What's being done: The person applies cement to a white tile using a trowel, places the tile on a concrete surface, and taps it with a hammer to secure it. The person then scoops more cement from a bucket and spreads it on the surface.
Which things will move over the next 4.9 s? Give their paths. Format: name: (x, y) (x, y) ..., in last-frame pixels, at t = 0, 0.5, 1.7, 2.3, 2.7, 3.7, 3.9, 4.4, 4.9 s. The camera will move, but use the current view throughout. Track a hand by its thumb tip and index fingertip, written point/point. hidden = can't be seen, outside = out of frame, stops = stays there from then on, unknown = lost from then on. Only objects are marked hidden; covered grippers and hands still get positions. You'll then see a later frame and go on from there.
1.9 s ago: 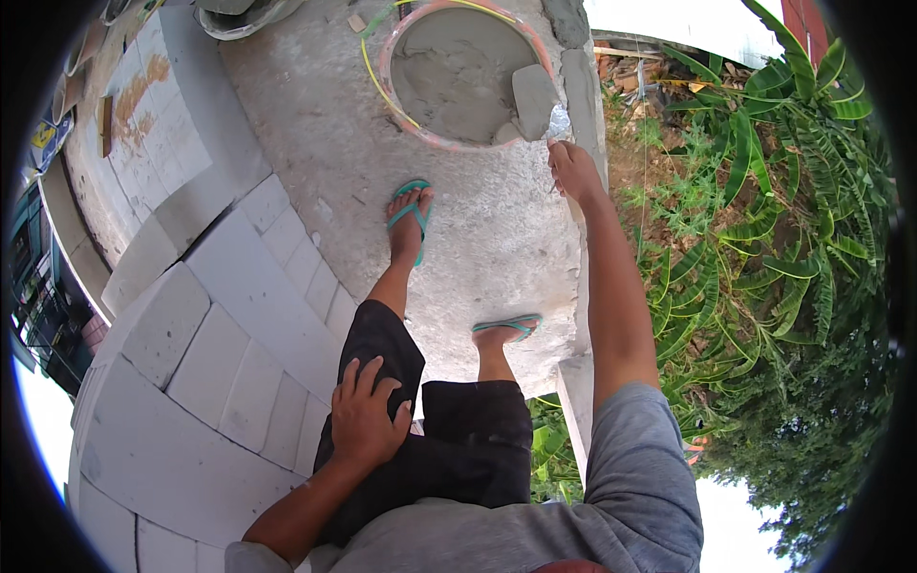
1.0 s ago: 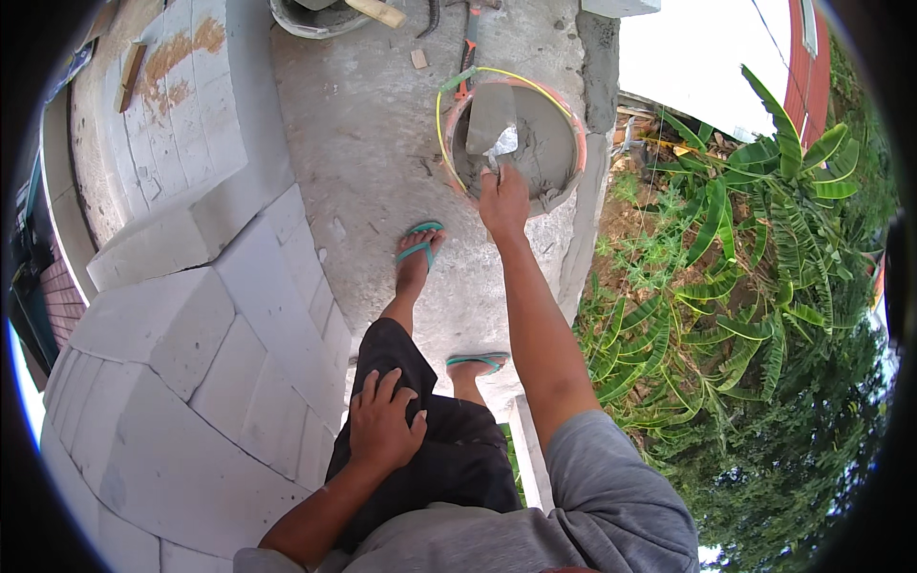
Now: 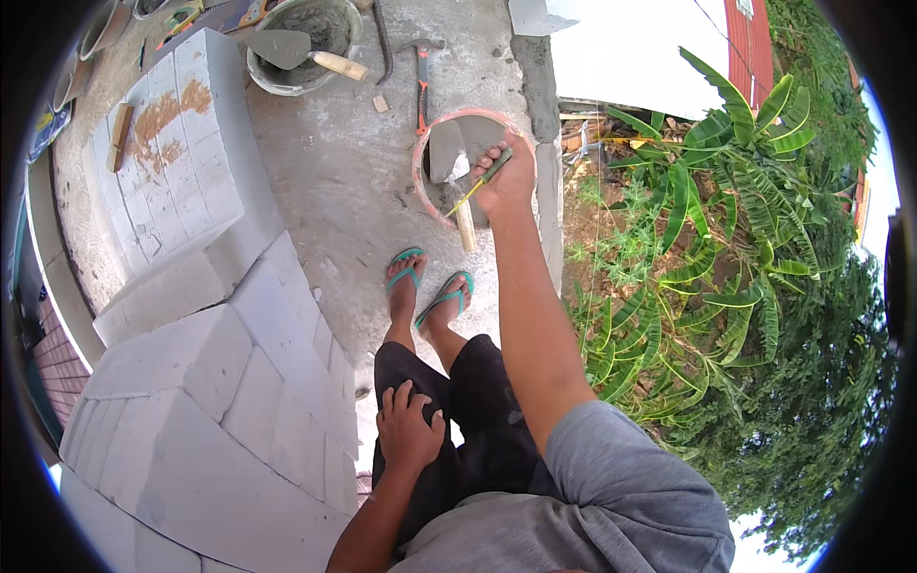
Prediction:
pink mortar bucket with yellow handle: (470, 169) (501, 221) (487, 388) hidden hidden hidden hidden hidden hidden
hammer with orange and black handle: (423, 79) (423, 79) (423, 79) (423, 79) (423, 79) outside (421, 19) stops
white mortar bucket: (305, 43) (305, 43) (305, 43) (305, 43) (305, 43) (305, 43) (302, 45) (331, 71) (381, 112)
pointed trowel with wooden handle: (302, 54) (302, 54) (302, 54) (302, 54) (302, 54) (302, 54) (302, 54) (302, 54) (371, 135)
left hand: (437, 418)/(426, 403) (420, 421)/(411, 408) (410, 413)/(408, 394) (416, 399)/(396, 375) (391, 346)/(363, 321) (373, 284)/(346, 269) (390, 276)/(361, 264) (413, 307)/(388, 294) (212, 236)/(184, 240)
right hand: (509, 132)/(503, 149) (548, 246)/(553, 267) (512, 414)/(502, 414) (560, 305)/(558, 302) (454, 146)/(454, 145) (413, 9)/(427, 6) (370, 22)/(369, 37) (381, 59)/(388, 63) (418, 124)/(440, 112)

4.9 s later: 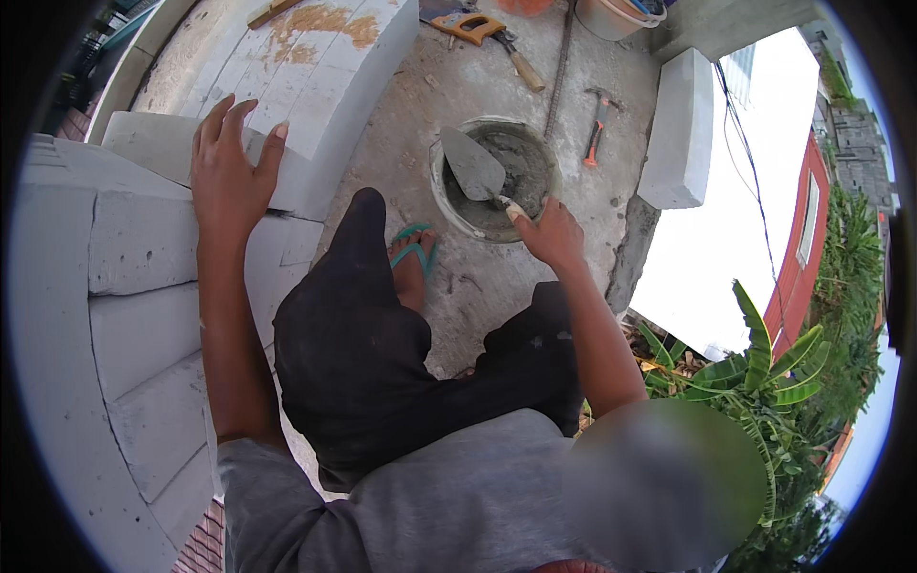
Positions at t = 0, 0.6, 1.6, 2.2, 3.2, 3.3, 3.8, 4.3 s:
pointed trowel with wooden handle: (487, 182) (515, 127) (508, 165) (508, 215) (525, 189) (525, 182) (556, 140) (519, 201)
left hand: (273, 123)/(248, 101) (286, 97)/(251, 87) (289, 99)/(240, 91) (298, 95)/(248, 88) (292, 105)/(241, 91) (291, 106)/(241, 92) (284, 114)/(238, 94) (287, 124)/(245, 99)
right hand: (520, 214)/(543, 219) (540, 131)/(543, 130) (526, 228)/(528, 226) (510, 212)/(520, 230) (566, 191)/(567, 218) (553, 187)/(563, 212) (594, 155)/(602, 144) (544, 216)/(567, 227)

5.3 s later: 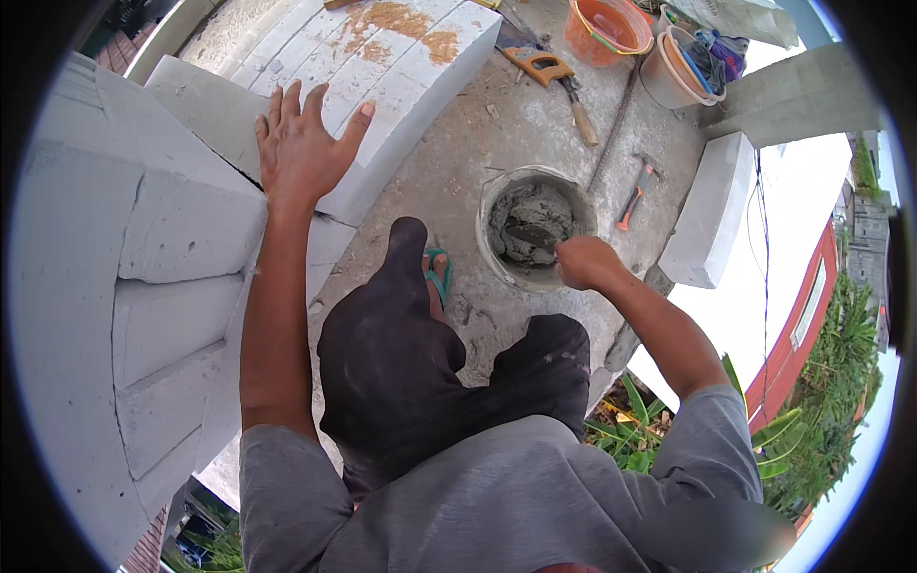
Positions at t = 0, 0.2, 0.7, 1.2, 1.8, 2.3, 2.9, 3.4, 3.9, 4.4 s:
pointed trowel with wooden handle: (539, 238) (542, 260) (521, 230) (557, 196) (539, 252) (585, 247) (533, 255) (557, 263) (606, 390) (594, 415)
left hand: (362, 116)/(313, 88) (367, 117)/(316, 86) (364, 119)/(313, 85) (362, 120)/(309, 87) (360, 120)/(308, 87) (359, 121)/(308, 88) (361, 121)/(312, 89) (345, 114)/(308, 87) (331, 102)/(298, 80) (329, 99)/(296, 78)
right hand: (572, 266)/(574, 265) (578, 280)/(579, 282) (546, 264)/(547, 260) (587, 218)/(589, 221) (558, 277)/(572, 291) (599, 270)/(613, 278) (548, 280)/(549, 304) (562, 286)/(556, 310) (597, 406)/(586, 410) (567, 424)/(564, 430)

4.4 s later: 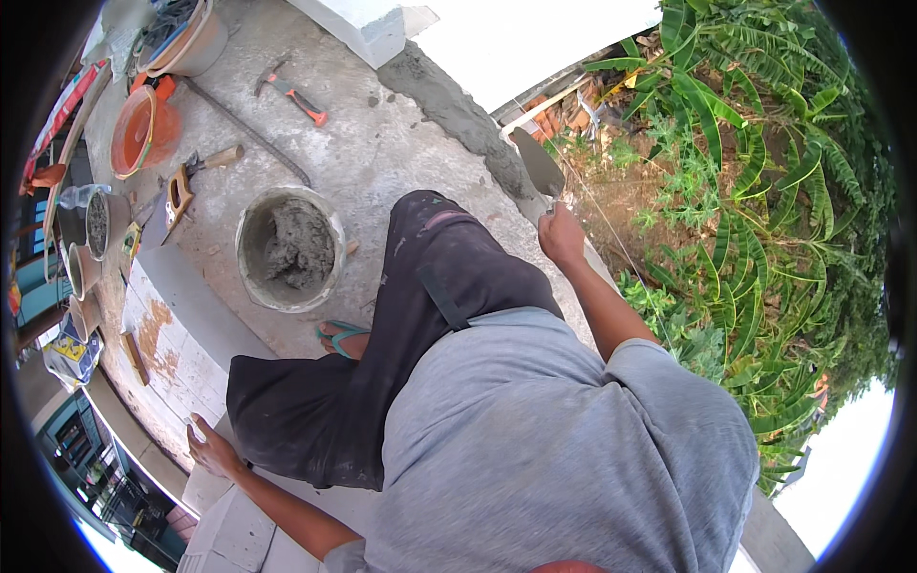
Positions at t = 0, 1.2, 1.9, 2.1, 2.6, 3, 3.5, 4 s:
pointed trowel with wooden handle: (543, 172) (434, 163) (316, 248) (317, 262) (311, 252) (346, 199) (523, 190) (584, 233)
right hand: (539, 211)/(550, 212) (469, 190)/(488, 188) (332, 232)/(344, 218) (332, 255)/(357, 247) (332, 247)/(354, 240) (374, 203)/(399, 212) (544, 208)/(548, 226) (587, 262)/(596, 259)

